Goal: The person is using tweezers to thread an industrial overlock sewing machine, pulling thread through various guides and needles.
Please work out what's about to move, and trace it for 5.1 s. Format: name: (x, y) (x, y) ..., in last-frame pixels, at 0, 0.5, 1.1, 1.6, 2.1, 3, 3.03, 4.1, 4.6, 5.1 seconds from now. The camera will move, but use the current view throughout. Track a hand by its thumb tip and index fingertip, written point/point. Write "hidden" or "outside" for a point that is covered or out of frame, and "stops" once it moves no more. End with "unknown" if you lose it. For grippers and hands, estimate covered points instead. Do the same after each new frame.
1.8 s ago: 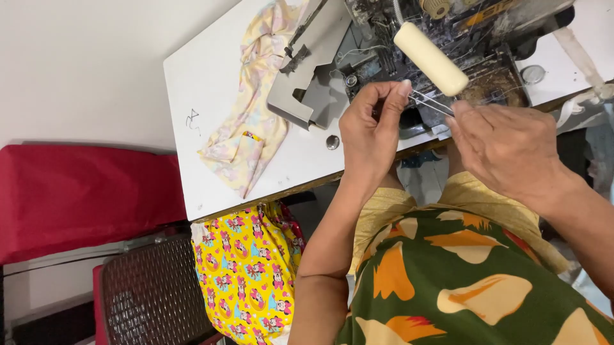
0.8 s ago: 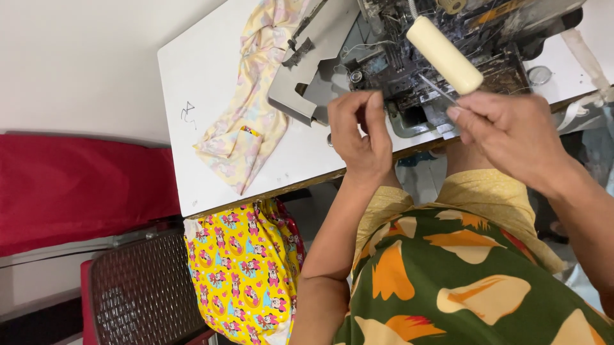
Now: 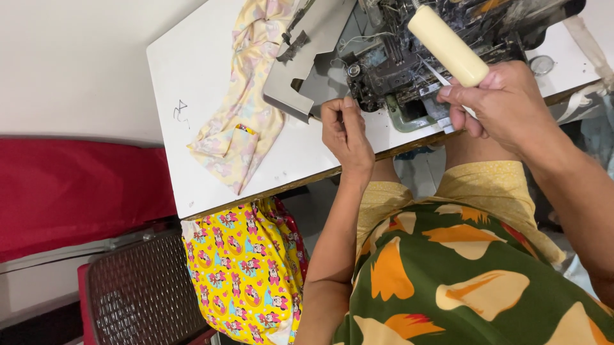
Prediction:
metal tweezers: (445, 82) (444, 81) (443, 80) (444, 81) (442, 81) (442, 80) (442, 82) hidden (498, 84) (567, 120)
left hand: (345, 103)/(353, 116) (346, 103)/(354, 115) (347, 104)/(353, 116) (348, 104)/(354, 115) (346, 103)/(355, 116) (352, 101)/(359, 114) (353, 101)/(360, 114) (361, 100)/(366, 110) (358, 99)/(363, 112) (354, 101)/(361, 113)
right hand: (438, 95)/(443, 106) (438, 92)/(443, 106) (437, 91)/(442, 105) (438, 94)/(443, 106) (437, 93)/(451, 119) (441, 94)/(446, 111) (442, 95)/(446, 110) (461, 94)/(460, 107) (501, 109)/(494, 63) (608, 122)/(531, 111)

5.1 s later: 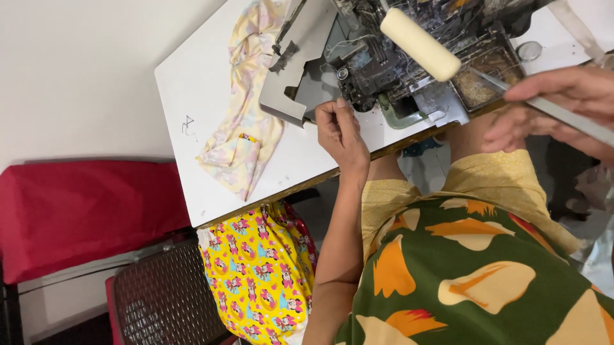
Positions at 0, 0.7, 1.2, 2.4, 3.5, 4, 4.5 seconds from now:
metal tweezers: (542, 105) (530, 67) (475, 63) (462, 53) (532, 47) (528, 106) (539, 109)
thin white thread: hidden hidden hidden hidden (415, 67) (399, 87) (394, 92)
left hand: (338, 104)/(346, 115) (335, 105)/(343, 118) (339, 101)/(347, 117) (339, 103)/(347, 116) (404, 72)/(406, 62) (390, 93)/(392, 90) (382, 97)/(388, 96)
right hand: (579, 104)/(508, 100) (478, 72)/(496, 62) (445, 58)/(450, 45) (443, 55)/(435, 43) (494, 59)/(509, 40) (485, 109)/(496, 97) (510, 109)/(520, 102)

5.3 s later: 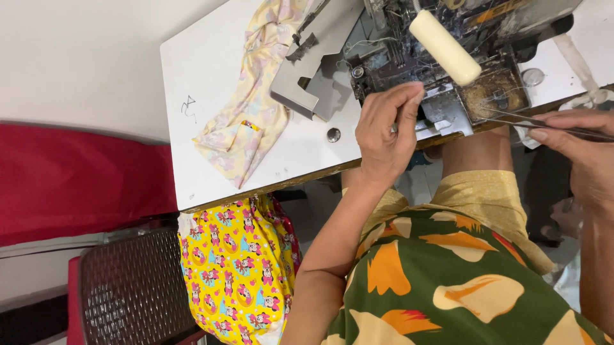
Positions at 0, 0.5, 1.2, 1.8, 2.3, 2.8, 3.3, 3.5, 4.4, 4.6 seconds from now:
metal tweezers: (547, 125) (550, 132) (472, 90) (472, 88) (513, 118) (451, 142) (482, 118) (470, 115) (461, 117) (468, 127)
thin white thread: (425, 89) (441, 81) (436, 84) (434, 82) (437, 81) (430, 81) (425, 82) (430, 87) (426, 84) (422, 82)
left hand: (419, 99)/(419, 89) (428, 94)/(430, 84) (424, 93)/(424, 83) (422, 91)/(422, 79) (417, 84)/(425, 81) (416, 88)/(424, 84) (414, 94)/(421, 87) (414, 94)/(421, 88) (411, 93)/(420, 88) (407, 93)/(414, 87)
right hand: (531, 130)/(550, 120) (551, 139)/(549, 128) (486, 85)/(479, 79) (490, 85)/(486, 87) (505, 123)/(501, 102) (449, 151)/(452, 144) (449, 119)/(457, 102) (438, 108)/(444, 97) (451, 103)/(451, 98) (453, 116)/(460, 113)

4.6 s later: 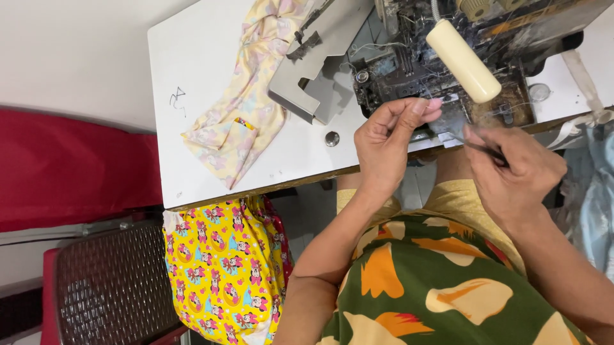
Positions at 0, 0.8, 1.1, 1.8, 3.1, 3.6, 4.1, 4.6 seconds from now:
metal tweezers: (480, 147) (473, 121) (471, 114) (473, 116) (469, 117) (463, 98) (453, 95) (447, 94)
thin white thread: (436, 98) (441, 104) (435, 97) (446, 98) (438, 98) (438, 74) (435, 74) hidden
left hand: (420, 108)/(428, 101) (433, 109)/(439, 104) (414, 103)/(429, 90) (436, 105)/(441, 97) (430, 106)/(434, 89) (374, 115)/(377, 121) (363, 113)/(369, 122) (364, 111)/(369, 122)
right hand: (465, 134)/(472, 131) (481, 129)/(492, 124) (488, 127)/(488, 127) (484, 131)/(486, 119) (487, 134)/(487, 128) (473, 114)/(480, 144) (455, 107)/(449, 127) (444, 103)/(441, 118)

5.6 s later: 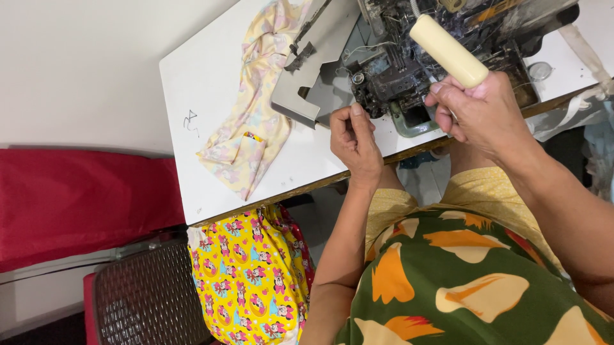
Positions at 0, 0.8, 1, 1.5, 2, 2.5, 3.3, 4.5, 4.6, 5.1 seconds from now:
metal tweezers: (435, 81) (432, 79) (432, 79) (431, 77) (430, 77) (428, 75) stops
right hand: (434, 91)/(433, 105) (430, 87)/(429, 105) (431, 88)/(430, 105) (429, 86)/(428, 104) (428, 85)/(427, 102) (429, 85)/(427, 99) (426, 80)/(427, 95) (433, 86)/(430, 94) (429, 83)/(430, 94) (427, 83)/(431, 93)

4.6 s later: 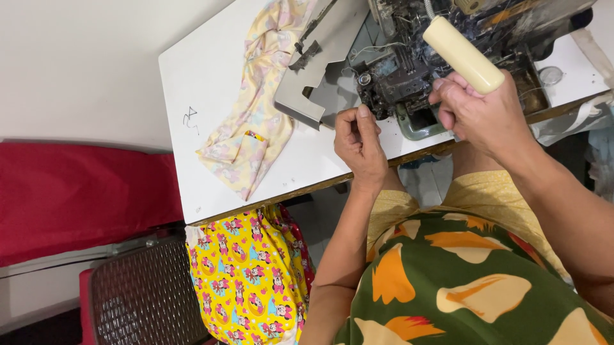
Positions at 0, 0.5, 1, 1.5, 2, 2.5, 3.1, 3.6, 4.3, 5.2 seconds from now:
metal tweezers: (436, 78) (437, 77) (438, 79) (437, 79) (437, 80) (435, 79) (435, 80) (447, 104) (491, 183) (514, 93)
left hand: (363, 113)/(369, 122) (363, 113)/(369, 122) (363, 113)/(369, 122) (362, 113)/(368, 122) (362, 113)/(368, 121) (362, 112)/(368, 121) (362, 112)/(369, 120) (420, 129)/(408, 121) (444, 146)/(464, 129) (371, 124)/(372, 113)
right hand: (440, 87)/(441, 98) (438, 87)/(442, 98) (438, 90)/(438, 99) (441, 91)/(438, 99) (439, 91)/(445, 102) (437, 88)/(443, 102) (438, 89)/(451, 104) (456, 119)/(459, 147) (450, 170)/(453, 157) (457, 80)/(482, 72)

